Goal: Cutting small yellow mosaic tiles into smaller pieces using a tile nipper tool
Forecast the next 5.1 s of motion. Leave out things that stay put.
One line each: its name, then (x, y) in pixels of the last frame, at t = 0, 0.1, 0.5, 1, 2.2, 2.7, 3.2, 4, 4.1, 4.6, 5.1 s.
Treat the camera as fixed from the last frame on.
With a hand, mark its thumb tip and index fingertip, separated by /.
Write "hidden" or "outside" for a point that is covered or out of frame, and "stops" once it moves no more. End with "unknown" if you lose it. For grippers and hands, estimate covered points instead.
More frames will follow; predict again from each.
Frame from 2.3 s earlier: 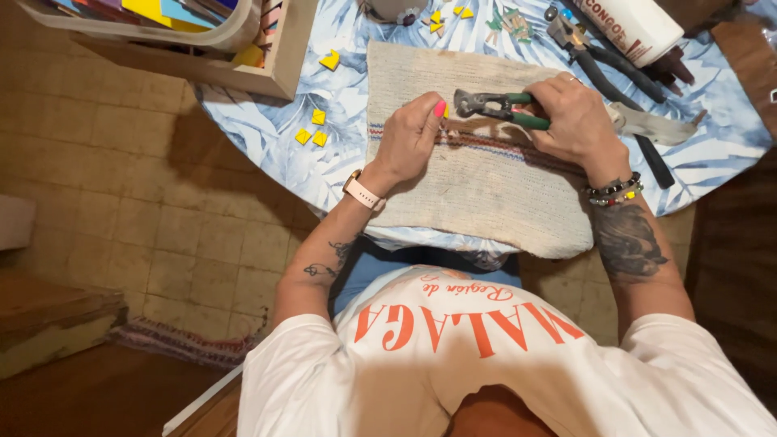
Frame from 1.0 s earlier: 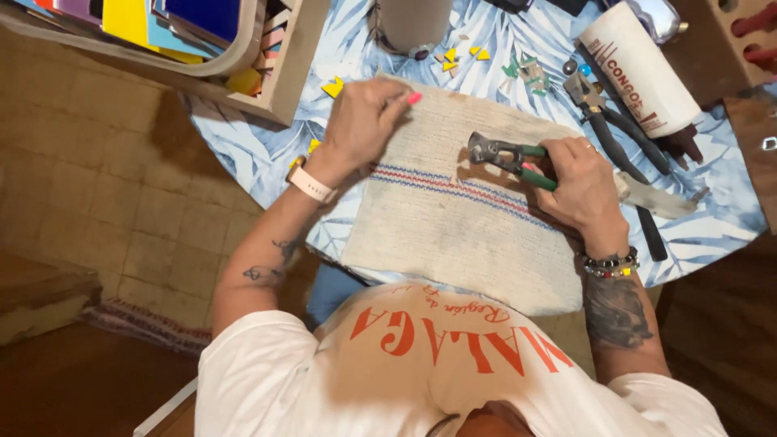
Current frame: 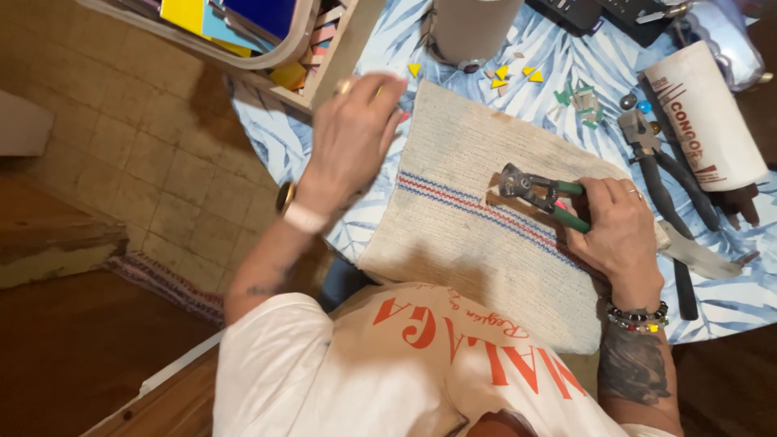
green-handled tile nipper: (541, 194) (541, 194) (542, 195) (538, 190) (534, 215) (529, 220) (523, 210) (523, 208) (522, 207) (521, 196) (517, 201)
small yellow tile: (348, 148) (348, 148) (348, 148) (353, 148) (484, 203) (480, 209) (479, 199) (478, 197) (477, 196) (482, 188) (475, 191)
left hand: (400, 111)/(401, 87) (376, 143)/(374, 123) (313, 178)/(310, 167) (352, 167)/(336, 156) (475, 220)/(491, 209) (468, 227)/(487, 216) (473, 218)/(459, 221) (470, 220)/(460, 222) (471, 218)/(460, 218) (479, 209)/(470, 214) (480, 214)/(472, 219)
right hand: (570, 215)/(582, 186) (568, 211)/(580, 185) (563, 210)/(578, 191) (556, 209)/(578, 192) (561, 249)/(568, 223) (555, 249)/(564, 232) (554, 244)/(562, 232) (547, 238)/(560, 228) (550, 233)/(557, 223) (538, 220)/(559, 208) (547, 221)/(563, 213)

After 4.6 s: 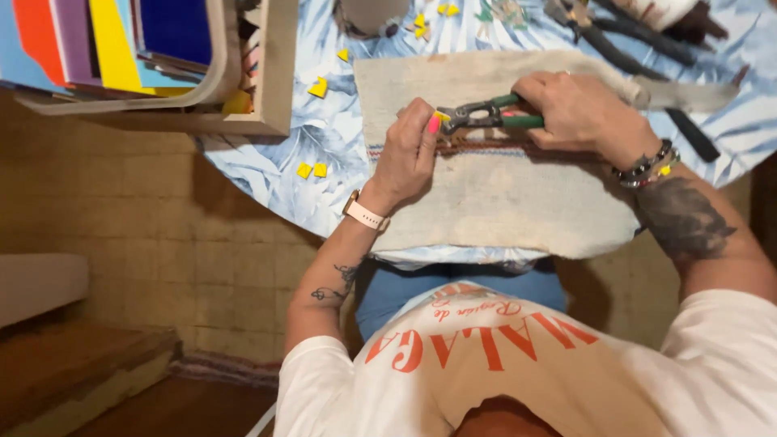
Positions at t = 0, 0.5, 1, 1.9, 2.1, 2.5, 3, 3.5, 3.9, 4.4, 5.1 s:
green-handled tile nipper: (486, 114) (485, 121) (481, 114) (486, 112) (486, 113) (484, 114) (484, 115) (484, 116) (484, 117) (486, 117) (505, 82)
left hand: (433, 122)/(432, 136) (437, 127)/(437, 141) (429, 125)/(427, 142) (435, 126)/(433, 143) (436, 127)/(434, 141) (438, 126)/(435, 142) (431, 123)/(430, 140) (432, 119)/(429, 136) (434, 120)/(433, 137) (432, 122)/(432, 136) (433, 120)/(423, 120)
right hand: (511, 127)/(526, 108) (521, 126)/(533, 111) (518, 128)/(514, 95) (526, 126)/(523, 103) (523, 128)/(526, 105) (521, 127)/(529, 103) (522, 132)/(514, 92) (526, 133)/(510, 91) (523, 130)/(515, 98) (525, 123)/(530, 107) (542, 98)/(530, 81)

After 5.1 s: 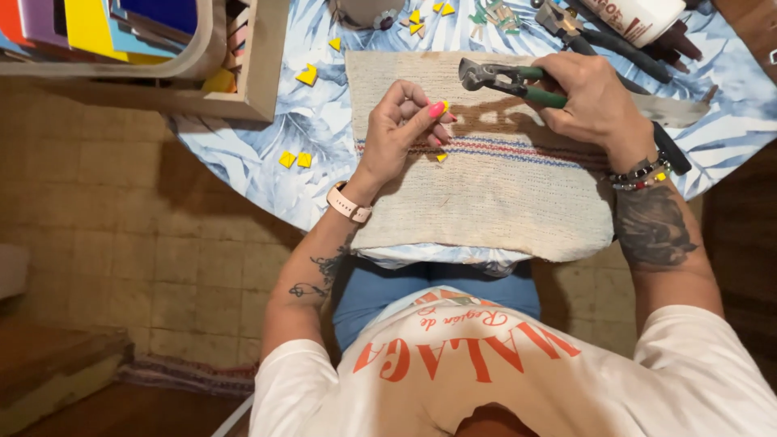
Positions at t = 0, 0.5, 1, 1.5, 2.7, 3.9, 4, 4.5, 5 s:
green-handled tile nipper: (507, 80) (492, 103) (492, 107) (493, 108) (491, 111) stops
left hand: (439, 110)/(428, 110) (435, 102)/(434, 98) (440, 104)/(439, 101) (442, 105)/(440, 103) (443, 108)/(439, 123) (442, 109)/(440, 123) (443, 110)/(441, 125) (444, 110)/(440, 127) (440, 108)/(434, 129)
right hand: (542, 99)/(532, 81) (528, 120)/(519, 91) (532, 127)/(519, 87) (532, 125)/(523, 93) (532, 123)/(521, 98) (517, 122)/(529, 102) (514, 125)/(528, 103) (517, 114)/(536, 110) (523, 127)/(514, 90)

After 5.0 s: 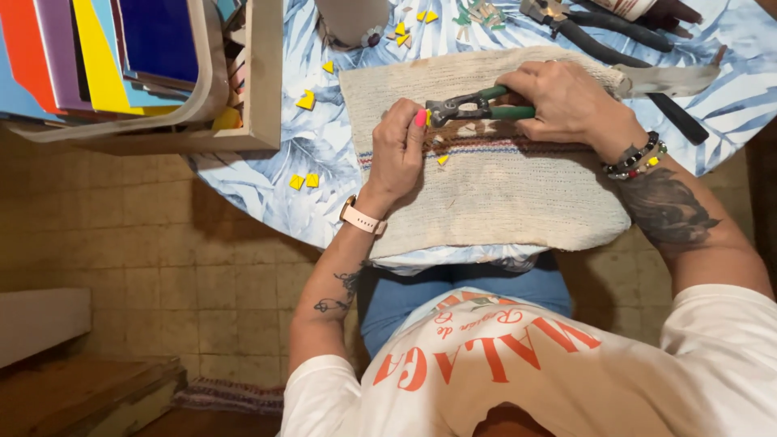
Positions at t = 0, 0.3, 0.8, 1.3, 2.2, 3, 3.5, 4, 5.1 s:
green-handled tile nipper: (475, 107) (474, 106) (474, 107) (475, 108) (477, 108) (476, 109) (476, 111) (476, 107) (484, 93)
left hand: (419, 113)/(419, 133) (421, 113)/(420, 131) (422, 114)/(421, 131) (426, 116)/(423, 131) (424, 118)/(422, 133) (424, 115)/(420, 134) (424, 117)/(421, 133) (421, 116)/(421, 134) (366, 114)/(375, 136)
right hand: (514, 118)/(500, 82) (518, 116)/(503, 84) (514, 117)/(504, 86) (511, 117)/(512, 95) (500, 110)/(517, 101) (513, 120)/(506, 86) (505, 120)/(508, 92) (501, 109)/(511, 97) (524, 110)/(504, 76)

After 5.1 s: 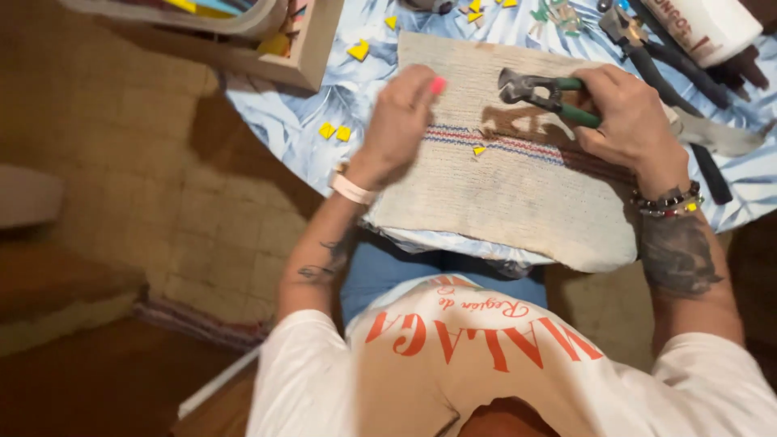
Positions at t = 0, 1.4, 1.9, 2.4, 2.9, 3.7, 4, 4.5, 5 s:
green-handled tile nipper: (546, 93) (542, 100) (550, 90) (513, 66) (553, 60) (546, 78) (534, 101) stops
small yellow tile: (342, 134) (342, 134) (351, 133) (486, 112) (504, 104) (488, 70) (490, 88) stops
right hand: (579, 121)/(572, 82) (572, 126)/(575, 80) (575, 108)/(583, 74) (506, 119)/(503, 103) (515, 105)/(519, 95) (573, 106)/(564, 95) (568, 127)/(558, 95) (571, 123)/(565, 108) (569, 123)/(556, 100)

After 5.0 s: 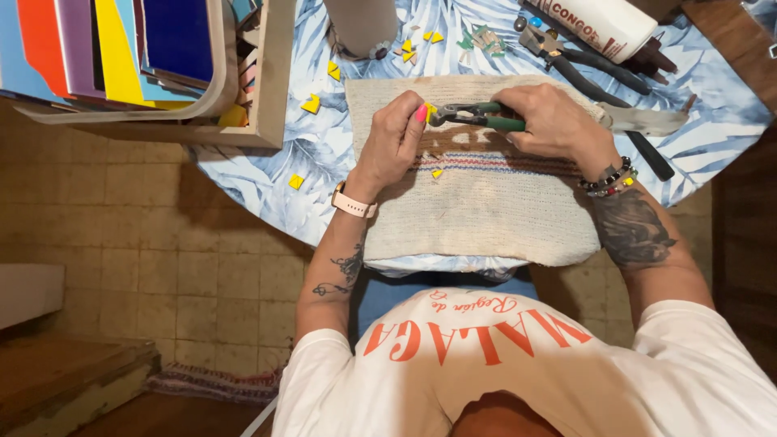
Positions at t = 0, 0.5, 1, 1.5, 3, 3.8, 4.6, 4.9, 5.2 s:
green-handled tile nipper: (476, 115) (475, 116) (476, 115) (477, 116) (475, 119) (488, 101) (482, 108) (480, 110) (477, 117)
left hand: (423, 109)/(420, 124) (424, 110)/(421, 126) (425, 110)/(420, 126) (426, 111)/(421, 126) (432, 117)/(430, 130) (431, 114)/(429, 134) (420, 106)/(413, 109) (419, 107)/(421, 108) (424, 111)/(427, 109)
right hand: (514, 129)/(498, 110) (512, 130)/(502, 114) (515, 132)/(500, 109) (513, 132)/(500, 110) (500, 124)/(513, 120) (521, 121)/(511, 100) (519, 125)/(511, 101) (518, 129)/(510, 109) (520, 136)/(505, 103)

